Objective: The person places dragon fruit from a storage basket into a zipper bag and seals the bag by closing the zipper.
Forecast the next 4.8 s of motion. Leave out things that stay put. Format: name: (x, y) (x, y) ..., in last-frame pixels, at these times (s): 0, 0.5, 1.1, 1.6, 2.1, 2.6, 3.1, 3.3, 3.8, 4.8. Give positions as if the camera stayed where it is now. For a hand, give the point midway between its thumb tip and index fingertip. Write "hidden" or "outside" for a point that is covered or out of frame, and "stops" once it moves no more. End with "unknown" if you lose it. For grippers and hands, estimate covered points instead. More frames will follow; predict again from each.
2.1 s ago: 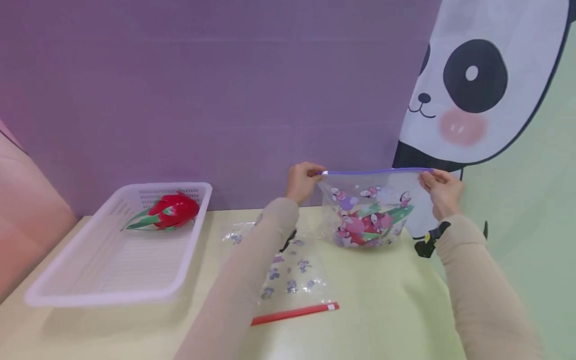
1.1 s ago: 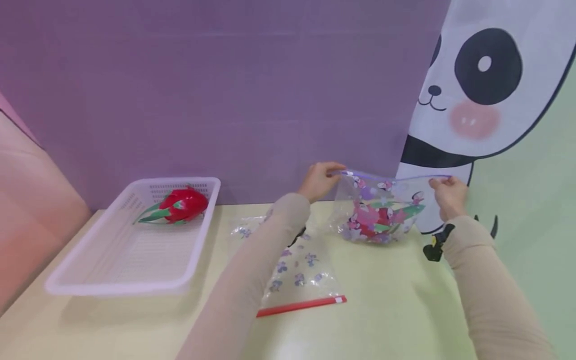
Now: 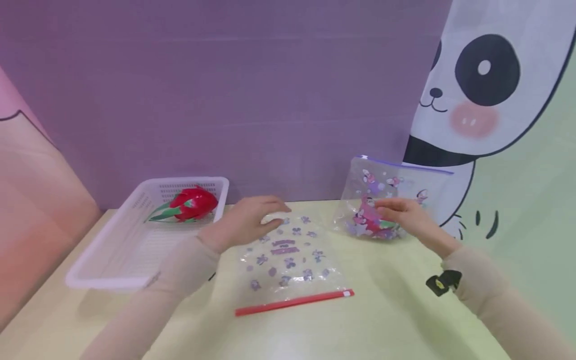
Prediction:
clear bag with red zipper: (288, 257) (288, 257) (285, 256) (285, 256) (284, 254) (279, 245) (277, 244) (277, 245) (279, 221) (278, 235)
left hand: (288, 218) (254, 276) (246, 296) (248, 297) (246, 292) (250, 260) (272, 235) (271, 229) (232, 219) (252, 241)
right hand: (377, 206) (319, 261) (293, 300) (292, 301) (290, 294) (285, 257) (272, 241) (273, 236) (324, 208) (293, 207)

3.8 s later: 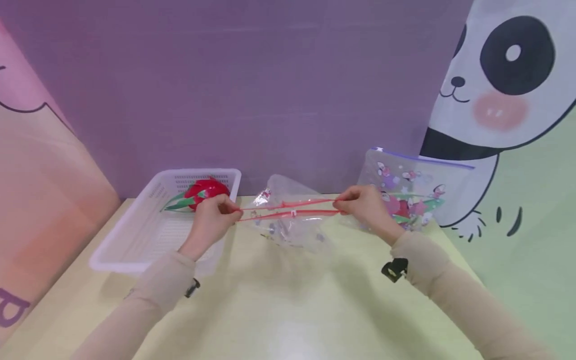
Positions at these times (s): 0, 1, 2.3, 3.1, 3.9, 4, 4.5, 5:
clear bag with red zipper: (290, 214) (289, 227) (299, 236) (298, 235) (296, 232) stops
red dragon fruit: (203, 193) (203, 193) (203, 195) (207, 195) (208, 187) (208, 184) (206, 175) (214, 185)
left hand: (243, 211) (263, 233) (199, 185) (211, 196) (211, 189) (210, 186) (209, 177) (218, 188)
right hand: (335, 202) (304, 200) (305, 217) (306, 217) (306, 214) stops

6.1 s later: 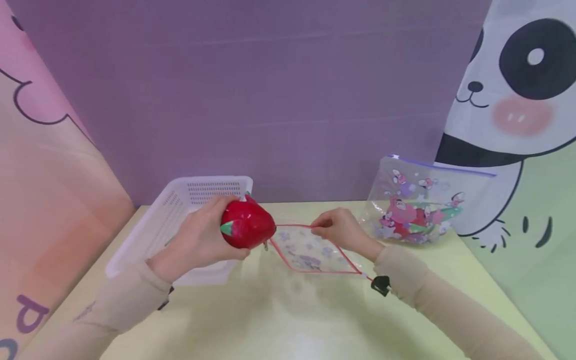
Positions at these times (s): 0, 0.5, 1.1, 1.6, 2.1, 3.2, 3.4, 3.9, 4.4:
clear bag with red zipper: (312, 251) (315, 257) (331, 258) (329, 259) (319, 255) (313, 257) (309, 256) (307, 257) (308, 251)
red dragon fruit: (243, 224) (267, 232) (288, 259) (293, 260) (293, 243) (294, 261) (295, 263) (301, 266) (311, 259)
left hand: (247, 227) (272, 235) (294, 261) (300, 260) (298, 244) (292, 262) (275, 254) (288, 269) (291, 252)
right hand: (313, 231) (305, 232) (307, 225) (299, 224) (296, 221) (301, 215) (303, 215) (304, 215) (308, 207)

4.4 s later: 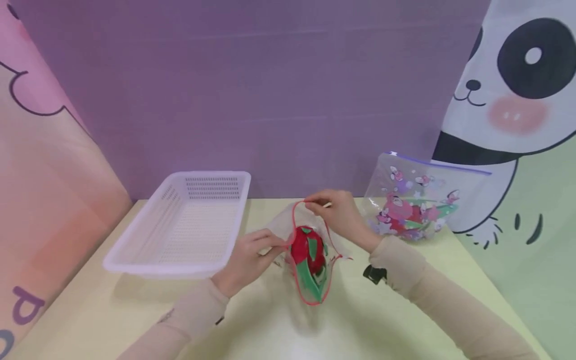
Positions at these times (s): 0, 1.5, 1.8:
clear bag with red zipper: (306, 247) (309, 205) (313, 202)
red dragon fruit: (309, 255) (314, 227) (319, 222)
left hand: (289, 248) (257, 151) (262, 156)
right hand: (306, 204) (368, 166) (372, 168)

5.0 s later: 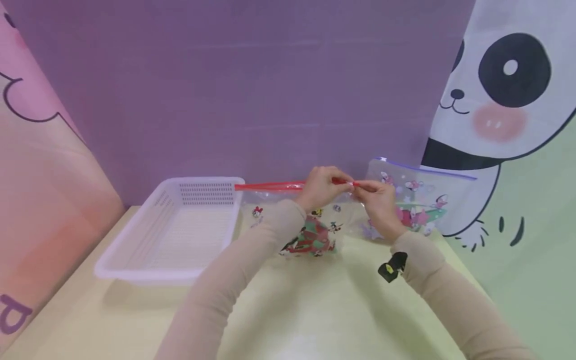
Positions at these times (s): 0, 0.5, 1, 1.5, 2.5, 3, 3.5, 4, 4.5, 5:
left hand: (355, 186) (351, 186) (339, 187) (335, 187) (320, 186) (311, 186) (301, 187) (294, 187) (289, 187) (284, 188)
right hand: (351, 185) (353, 186) (350, 185) (352, 185) (355, 185) (357, 185) (355, 185) (357, 185) (360, 185) (363, 186)

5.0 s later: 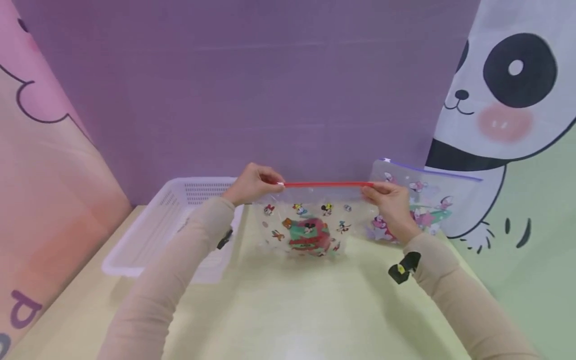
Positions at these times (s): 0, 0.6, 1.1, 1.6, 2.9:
red dragon fruit: (309, 235) (307, 234) (307, 235) (305, 234) (297, 219)
left hand: (285, 188) (279, 188) (275, 190) (264, 186) (254, 188)
right hand: (364, 186) (363, 186) (364, 187) (367, 187) (354, 191)

